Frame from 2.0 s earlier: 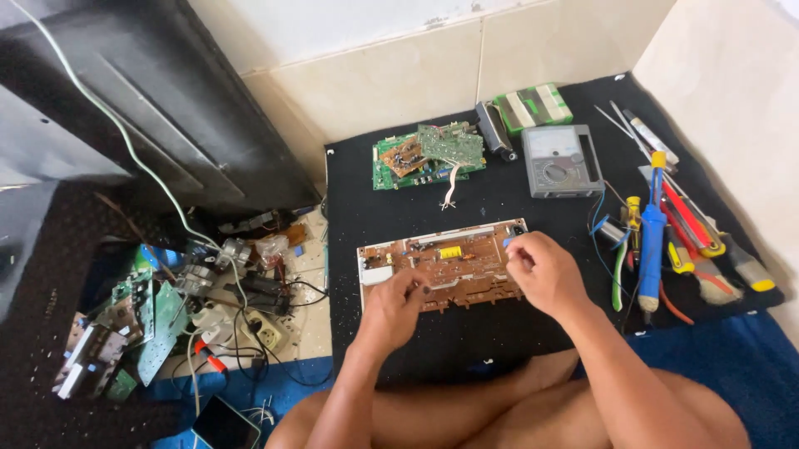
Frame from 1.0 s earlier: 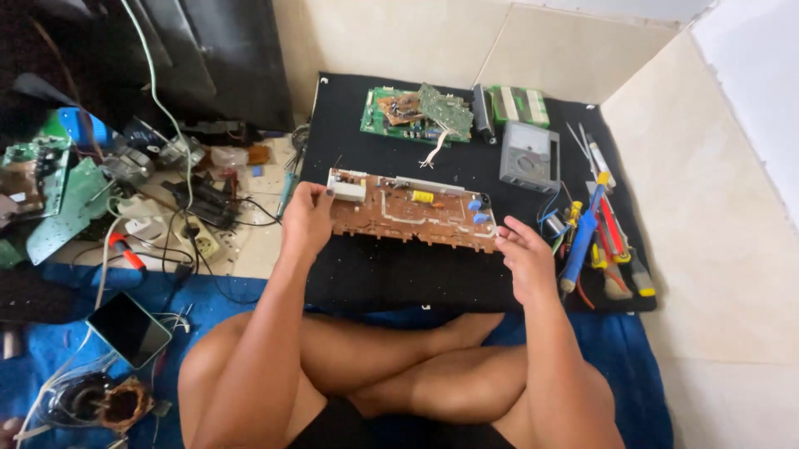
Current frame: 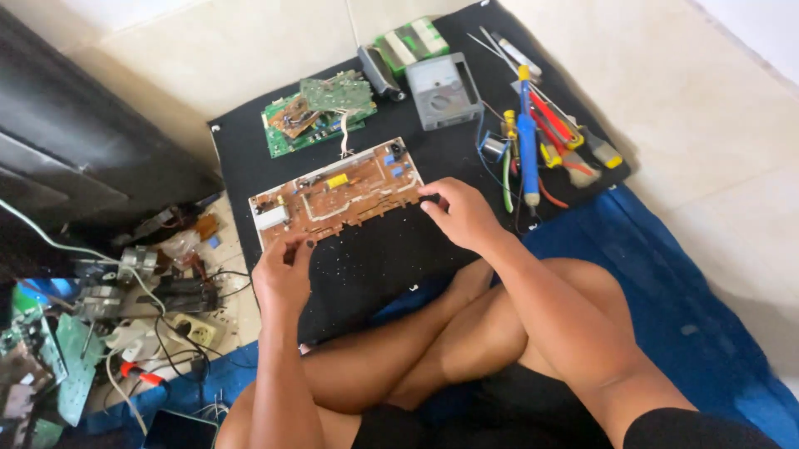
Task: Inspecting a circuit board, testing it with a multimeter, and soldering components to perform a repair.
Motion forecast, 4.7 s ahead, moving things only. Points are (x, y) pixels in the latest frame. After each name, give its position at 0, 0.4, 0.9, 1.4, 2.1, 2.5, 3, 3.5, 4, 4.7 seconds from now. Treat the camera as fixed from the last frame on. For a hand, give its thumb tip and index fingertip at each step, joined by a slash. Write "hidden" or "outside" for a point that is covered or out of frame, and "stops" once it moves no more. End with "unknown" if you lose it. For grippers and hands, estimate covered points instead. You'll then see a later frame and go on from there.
red test probe with blue lead: hidden hidden hidden hidden (536, 221) (547, 175) (424, 241) (389, 254) (330, 244) (334, 248)
black test probe with brown lead: hidden hidden hidden hidden (535, 183) (503, 209) (456, 248) (443, 230) (432, 214) (443, 188)
short thin bare wire: hidden hidden hidden (413, 251) (381, 237) (363, 228) hidden hidden hidden hidden
left hand: (311, 245)/(309, 240) (305, 247)/(308, 246) (338, 247)/(339, 236) (425, 267)/(443, 287) (334, 231)/(341, 237) (367, 234)/(381, 246) (376, 245)/(392, 244) (400, 261)/(403, 250) (322, 237)/(310, 211) (325, 234)/(326, 214)
right hand: (427, 206)/(422, 193) (488, 190)/(523, 136) (479, 180)/(467, 168) (422, 193)/(409, 187) (517, 162)/(520, 151) (589, 141)/(578, 157) (428, 269)/(418, 234) (376, 328)/(366, 283) (431, 211)/(417, 212) (465, 207)/(437, 176)

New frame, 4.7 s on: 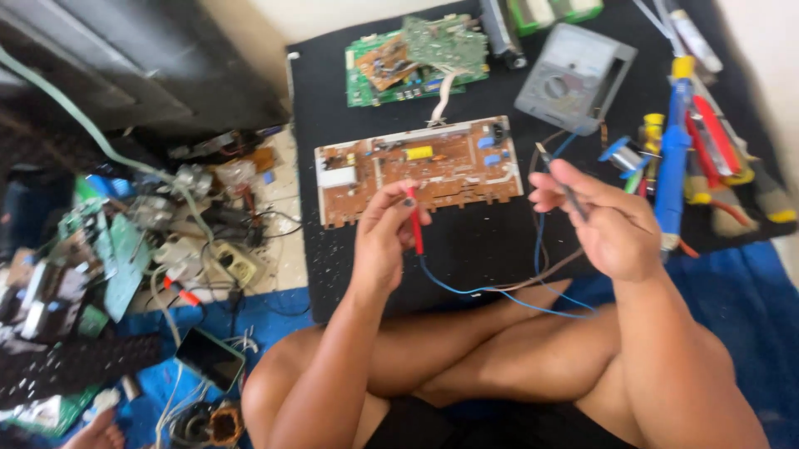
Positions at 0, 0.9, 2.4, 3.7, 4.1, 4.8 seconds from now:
gray analog multimeter: (576, 79) (583, 71) (568, 96) stops
red test probe with blue lead: (416, 224) (430, 235) (459, 218) (471, 220) (463, 213) (461, 217)
black test probe with brown lead: (564, 187) hidden hidden (462, 205) (463, 201) (504, 201)
left hand: (409, 206)/(416, 184) (429, 215)/(437, 194) (465, 221)/(456, 208) (433, 207)/(438, 203) (441, 210)/(445, 204) (436, 206)/(435, 205)
right hand: (585, 217)/(563, 171) (530, 137)/(558, 89) (462, 236)/(459, 199) (460, 216)/(455, 198) (459, 215)/(457, 193) (484, 204)/(488, 192)

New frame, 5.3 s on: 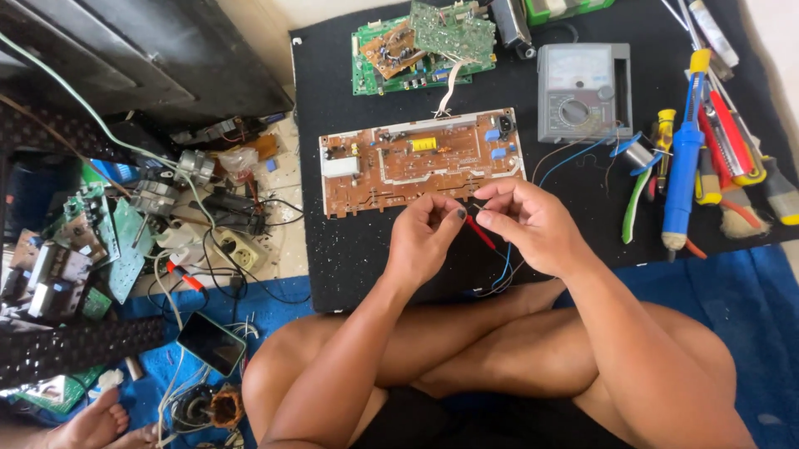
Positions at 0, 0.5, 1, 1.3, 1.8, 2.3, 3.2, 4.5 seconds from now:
right hand: (483, 219)/(479, 196) (490, 211)/(484, 200) (491, 206)/(487, 197) (495, 203)/(492, 193) (500, 202)/(500, 184) (497, 203)/(488, 184) (499, 202)/(490, 192) (475, 243)/(471, 234)

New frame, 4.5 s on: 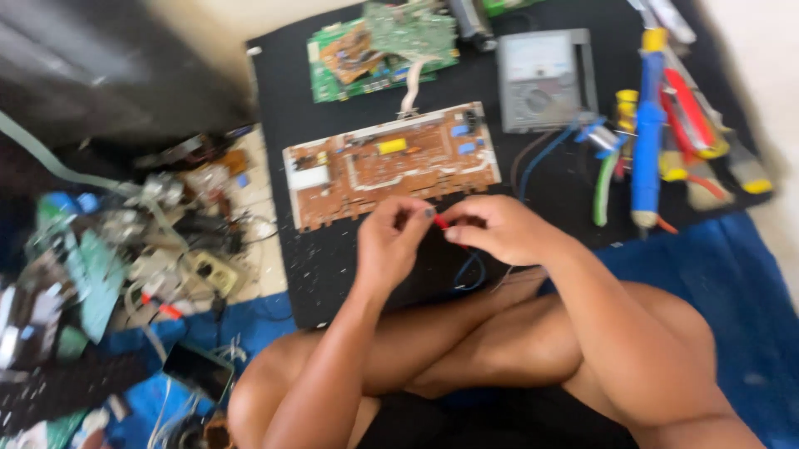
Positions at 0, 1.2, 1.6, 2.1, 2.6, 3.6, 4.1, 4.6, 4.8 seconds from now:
red test probe with blue lead: (444, 226) (496, 209) (508, 191) (488, 182) (455, 187) (520, 213) (531, 194) (546, 216) (526, 239)
left hand: (429, 214)/(428, 212) (203, 183)/(206, 180) (306, 195)/(280, 186) (298, 198)/(278, 190) (286, 228)/(279, 231) (367, 269)/(333, 237) (369, 259)/(339, 228) (375, 261)/(351, 239) (409, 278)/(420, 269)
right hand: (449, 240)/(446, 231) (493, 210)/(497, 206) (501, 193)/(511, 197) (479, 187)/(486, 186) (460, 200)/(467, 192) (514, 220)/(526, 214) (523, 209)/(537, 203) (541, 214)/(545, 208) (521, 242)/(523, 234)

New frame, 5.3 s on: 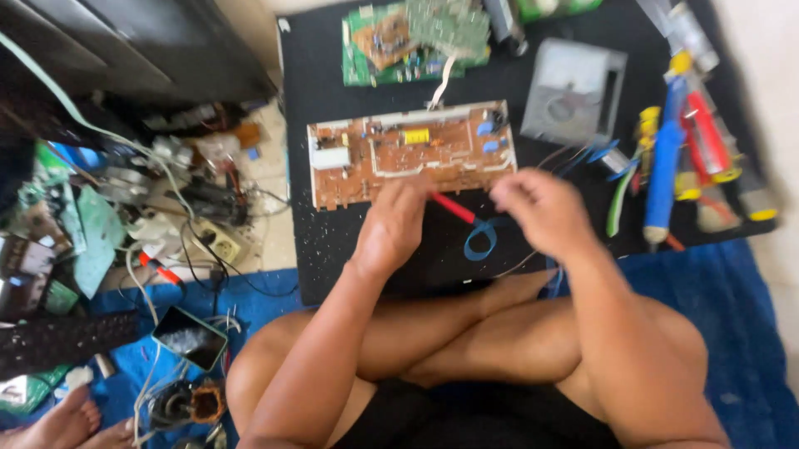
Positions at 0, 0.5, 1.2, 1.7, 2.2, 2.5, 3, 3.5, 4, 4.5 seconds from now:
red test probe with blue lead: (452, 207) (443, 212) (358, 191) (402, 222) (416, 203) (435, 204) (440, 212) stops
black test probe with brown lead: hidden (540, 171) (527, 194) (518, 210) (510, 199) (503, 194) (493, 188) (492, 188) (494, 187) (519, 185)
left hand: (423, 197)/(437, 187) (426, 208)/(438, 193) (347, 200)/(346, 188) (417, 209)/(422, 199) (432, 193)/(437, 174) (447, 201)/(447, 181) (450, 208)/(455, 194) stops
right hand: (497, 197)/(493, 193) (536, 156)/(531, 135) (562, 207)/(554, 188) (514, 202)/(502, 181) (489, 200)/(488, 191) (484, 193)/(482, 185) (479, 189)/(475, 179) (480, 189)/(476, 179) (480, 190)/(478, 180) (501, 185)/(496, 177)

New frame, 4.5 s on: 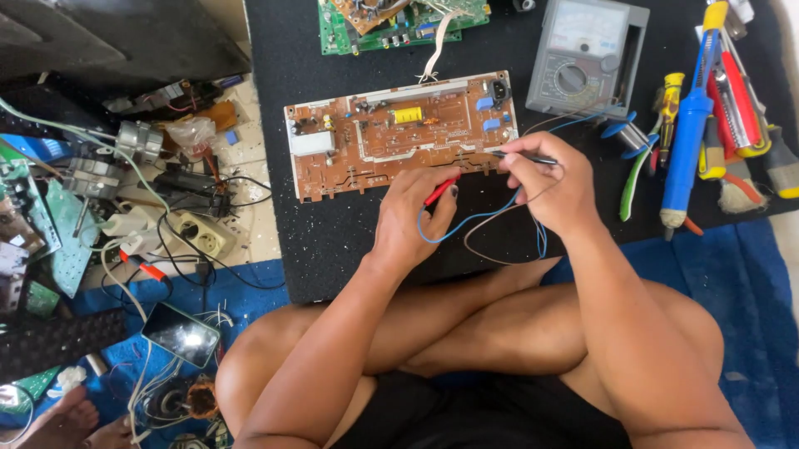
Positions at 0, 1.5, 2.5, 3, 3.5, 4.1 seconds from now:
red test probe with blue lead: (439, 191) (451, 194) (452, 193) (451, 195) (453, 204) (469, 269)
black test probe with brown lead: (529, 157) (538, 162) (539, 166) (540, 167) (547, 169) (498, 224)
left hand: (453, 187)/(459, 169) (461, 190)/(469, 175) (460, 191)/(468, 175) (460, 192)/(468, 177) (467, 199)/(473, 185) (479, 264)/(481, 251)
right hand: (508, 158)/(502, 149) (514, 166)/(508, 163) (513, 167)/(507, 163) (514, 169)/(506, 165) (520, 171)/(513, 162) (486, 235)/(475, 213)

